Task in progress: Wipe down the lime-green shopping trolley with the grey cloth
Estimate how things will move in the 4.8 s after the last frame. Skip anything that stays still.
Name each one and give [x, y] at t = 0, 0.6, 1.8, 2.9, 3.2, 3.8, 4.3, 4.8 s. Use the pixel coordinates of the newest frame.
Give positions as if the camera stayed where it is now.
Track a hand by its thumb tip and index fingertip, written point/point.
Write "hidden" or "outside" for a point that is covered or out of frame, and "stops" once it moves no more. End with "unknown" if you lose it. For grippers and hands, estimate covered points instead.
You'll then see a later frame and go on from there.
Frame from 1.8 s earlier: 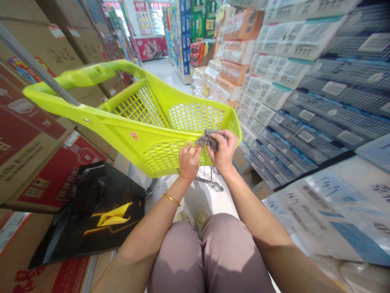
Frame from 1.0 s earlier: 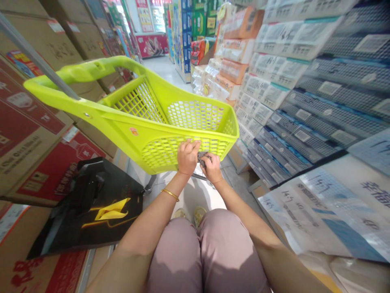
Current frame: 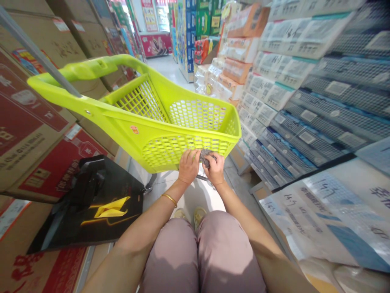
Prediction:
grey cloth: [206, 157] [206, 153] [204, 159] [201, 161] [203, 155] [204, 160] [206, 149] [214, 152]
right hand: [204, 162]/[204, 156] [205, 159]/[204, 154] [202, 164]/[200, 160] [202, 167]/[199, 163] [206, 156]/[203, 149] [205, 163]/[203, 159] [199, 154]/[207, 146] [211, 156]/[217, 153]

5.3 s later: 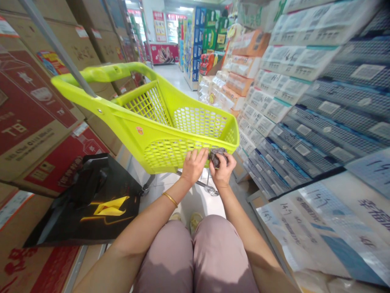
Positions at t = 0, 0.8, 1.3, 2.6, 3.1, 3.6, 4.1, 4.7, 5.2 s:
grey cloth: [216, 157] [211, 156] [210, 158] [216, 149] [211, 159] [211, 160] [210, 158] [214, 143] [217, 143]
left hand: [204, 159]/[209, 149] [204, 158]/[203, 148] [202, 157]/[203, 150] [203, 159]/[202, 151] [203, 159]/[203, 150] [203, 159]/[203, 150] [203, 159]/[203, 150] [199, 155]/[199, 145] [193, 134]/[195, 135]
right hand: [212, 161]/[216, 155] [208, 162]/[208, 158] [207, 162]/[208, 154] [212, 153]/[214, 144] [208, 163]/[208, 160] [207, 163]/[208, 158] [207, 163]/[206, 160] [213, 149]/[212, 144] [219, 145]/[218, 136]

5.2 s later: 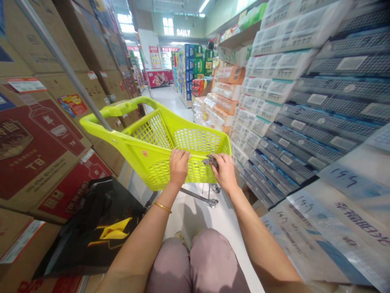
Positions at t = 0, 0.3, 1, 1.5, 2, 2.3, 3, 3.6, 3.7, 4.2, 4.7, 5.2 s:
grey cloth: [211, 161] [197, 159] [214, 165] [192, 162] [214, 164] [191, 161] [216, 163] [192, 160] [192, 160] [213, 162] [193, 160] [207, 162]
right hand: [212, 163]/[211, 155] [198, 161]/[197, 154] [215, 168]/[211, 159] [190, 163]/[189, 157] [213, 167]/[211, 161] [191, 162]/[189, 158] [214, 164]/[212, 161] [190, 163]/[189, 155] [191, 163]/[190, 156] [212, 164]/[211, 159] [192, 164]/[190, 154] [208, 161]/[207, 155]

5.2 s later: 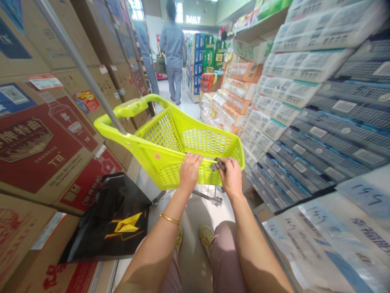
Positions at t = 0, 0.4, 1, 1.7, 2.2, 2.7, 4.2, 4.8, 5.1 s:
grey cloth: [218, 166] [203, 162] [224, 166] [202, 160] [197, 163] [211, 165] [186, 160] [214, 164] [192, 161]
left hand: [200, 161]/[205, 157] [201, 161]/[204, 158] [199, 162]/[204, 157] [190, 159]/[191, 153] [185, 158]/[185, 153] [184, 157]/[186, 155] [183, 158]/[187, 156] [184, 159]/[189, 155] [186, 159]/[189, 155]
right hand: [220, 165]/[218, 159] [204, 163]/[200, 155] [222, 165]/[225, 158] [203, 158]/[204, 154] [195, 164]/[196, 157] [209, 167]/[212, 160] [187, 161]/[184, 153] [215, 166]/[214, 159] [192, 162]/[190, 155]

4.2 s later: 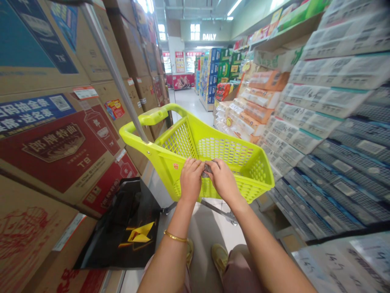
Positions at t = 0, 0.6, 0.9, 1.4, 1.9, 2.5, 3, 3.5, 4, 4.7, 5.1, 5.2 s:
grey cloth: [207, 169] [237, 176] [212, 171] [222, 173] [223, 174] [212, 173] [222, 175] [200, 169] [224, 177] [211, 174] [226, 179] [218, 175]
lime-green shopping trolley: [203, 160] [204, 161] [204, 162] [204, 162] [204, 164] [210, 165] stops
left hand: [204, 168]/[207, 165] [205, 168]/[209, 165] [207, 168]/[210, 165] [204, 168]/[209, 164] [209, 168]/[211, 164] [205, 170]/[208, 163] [198, 166]/[201, 163] [197, 167]/[200, 163] [198, 168]/[201, 164] [200, 168]/[201, 165] [183, 160]/[185, 160] [182, 159]/[183, 159]
right hand: [208, 171]/[204, 162] [239, 178]/[238, 171] [213, 172]/[211, 165] [225, 175]/[221, 167] [223, 173]/[221, 166] [214, 173]/[210, 166] [222, 177]/[221, 169] [201, 172]/[198, 162] [228, 180]/[224, 170] [214, 177]/[209, 166] [228, 180]/[226, 170] [220, 178]/[218, 167]

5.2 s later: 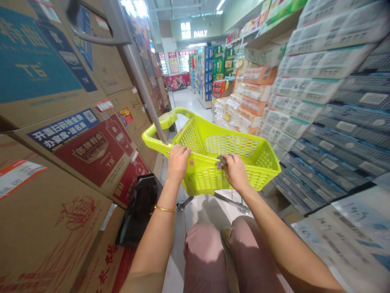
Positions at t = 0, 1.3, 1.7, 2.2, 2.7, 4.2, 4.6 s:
grey cloth: [221, 162] [203, 159] [195, 158] [213, 163] [202, 157] [208, 163] [220, 166]
left hand: [191, 151]/[191, 152] [192, 155]/[195, 153] [192, 156]/[194, 154] [192, 156]/[195, 154] [200, 159]/[202, 155] [201, 159]/[203, 158] [200, 160]/[203, 158]
right hand: [223, 164]/[220, 156] [205, 161]/[202, 153] [195, 160]/[194, 152] [212, 165]/[213, 157] [203, 160]/[200, 151] [208, 164]/[208, 156] [221, 167]/[220, 159]

